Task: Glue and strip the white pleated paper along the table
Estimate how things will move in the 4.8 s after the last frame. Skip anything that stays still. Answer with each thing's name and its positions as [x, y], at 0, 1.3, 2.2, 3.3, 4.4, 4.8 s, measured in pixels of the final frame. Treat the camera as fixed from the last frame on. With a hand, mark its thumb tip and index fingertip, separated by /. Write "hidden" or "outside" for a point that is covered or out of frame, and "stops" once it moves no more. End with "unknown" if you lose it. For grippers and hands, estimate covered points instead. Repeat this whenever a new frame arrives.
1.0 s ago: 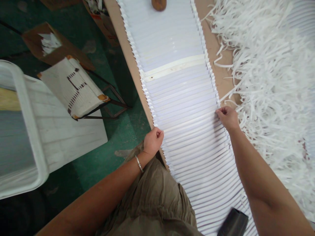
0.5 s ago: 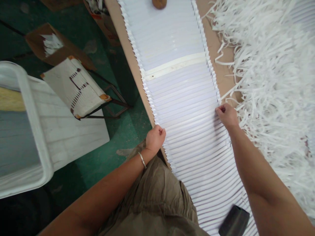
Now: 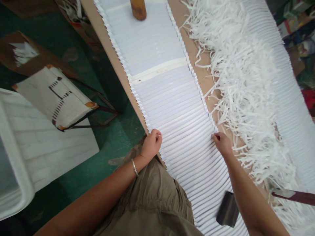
white paper strip: [215, 134] [182, 135] [179, 117] [178, 116] hidden hidden
left hand: [159, 136]/[160, 136] [177, 142]/[180, 143] [152, 129]/[152, 132] [152, 127]/[152, 130] [152, 131]/[152, 131] [175, 136]/[175, 137]
right hand: [214, 135]/[216, 138] [185, 136]/[187, 139] [202, 108]/[205, 110] [201, 103]/[202, 105] [212, 99]/[213, 99] [216, 104]/[216, 101]

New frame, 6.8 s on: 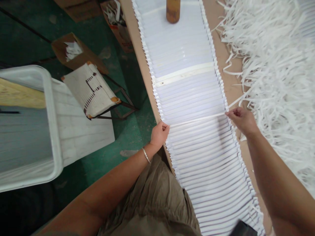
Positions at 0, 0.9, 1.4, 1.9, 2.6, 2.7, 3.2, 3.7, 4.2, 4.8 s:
white paper strip: [237, 101] [237, 101] [237, 101] [238, 100] [208, 143] [204, 148] [193, 133] [197, 116] [197, 114] [195, 114]
left hand: [168, 127]/[167, 131] [168, 127]/[167, 130] [168, 126]/[166, 130] [170, 131]/[170, 130] [200, 147]/[202, 141] [203, 150]/[203, 150] [167, 133]/[164, 136] [167, 123]/[166, 126] stops
right hand: [226, 114]/[229, 116] [224, 110]/[225, 111] [224, 109]/[225, 110] [235, 108]/[232, 106] [216, 145]/[215, 146] [206, 150]/[206, 150] [219, 133]/[220, 136] [226, 110]/[228, 112] [225, 107]/[226, 108] [222, 106]/[224, 109]

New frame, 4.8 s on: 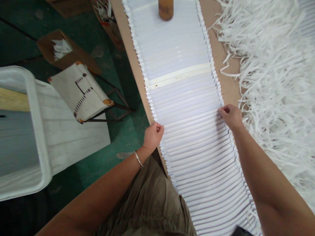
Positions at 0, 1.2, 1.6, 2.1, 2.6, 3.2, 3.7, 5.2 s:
white paper strip: hidden [204, 145] [191, 154] [191, 128] [194, 113] [192, 112] [190, 114] hidden
left hand: [162, 127]/[161, 131] [193, 145]/[195, 149] [186, 156]/[184, 161] [160, 132]/[159, 137] [162, 123]/[161, 126] [162, 122]/[161, 126] [162, 122]/[160, 126] [148, 133]/[145, 136]
right hand: [219, 110]/[221, 112] [214, 145]/[209, 143] [195, 153]/[193, 158] [222, 126]/[224, 129] [225, 106]/[226, 108] [221, 104]/[222, 106] [217, 104]/[219, 105] [181, 145]/[182, 151]

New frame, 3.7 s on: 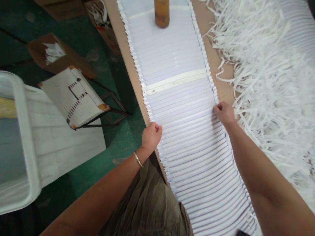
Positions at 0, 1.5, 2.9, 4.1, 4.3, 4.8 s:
white paper strip: hidden [163, 145] [175, 139] [187, 119] [187, 117] [188, 115]
left hand: [160, 127]/[158, 131] [146, 140]/[143, 143] [169, 142]/[163, 146] [159, 126]/[156, 128] stops
right hand: [214, 108]/[215, 109] [180, 151]/[181, 157] [181, 145]/[180, 135] [214, 114]/[215, 117] [214, 111]/[217, 113] [217, 106]/[217, 108]

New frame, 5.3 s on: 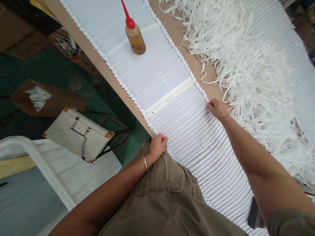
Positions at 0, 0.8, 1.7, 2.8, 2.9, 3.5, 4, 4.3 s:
white paper strip: hidden [201, 143] [179, 143] [186, 121] [186, 121] [185, 119] [185, 119] hidden
left hand: [166, 138]/[165, 142] [166, 142]/[165, 144] [169, 146]/[165, 148] [164, 137]/[164, 140] stops
right hand: [208, 106]/[208, 106] [202, 142]/[205, 145] [190, 145]/[189, 146] [207, 107]/[209, 107] [207, 106]/[208, 107] [206, 103]/[207, 104] [205, 104]/[206, 104] [210, 89]/[210, 84]

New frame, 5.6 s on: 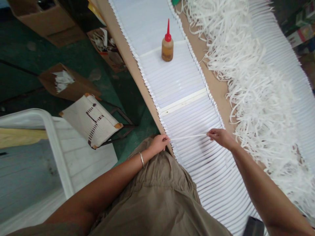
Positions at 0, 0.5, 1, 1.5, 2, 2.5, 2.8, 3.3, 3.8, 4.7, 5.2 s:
white paper strip: [188, 137] [195, 124] [195, 122] [193, 121] [192, 122] hidden hidden hidden hidden hidden hidden
white paper strip: hidden hidden hidden hidden hidden [231, 118] [216, 133] [193, 133] [194, 121] [191, 119] [194, 120]
left hand: [170, 141]/[169, 145] [172, 133]/[172, 135] [171, 133]/[171, 136] [171, 132]/[171, 136] [171, 132]/[169, 136] [171, 134]/[170, 138] [195, 145]/[201, 141] [171, 138]/[171, 142] [171, 131]/[170, 134] [170, 129]/[169, 133] [169, 129]/[167, 133]
right hand: [207, 134]/[208, 138] [217, 116]/[219, 118] [217, 112]/[217, 113] [215, 110]/[214, 111] [213, 111]/[214, 111] [232, 123]/[232, 125] [213, 143]/[213, 147] [213, 128]/[215, 131] [218, 112]/[219, 113] [213, 108]/[214, 109] [219, 110]/[220, 111]

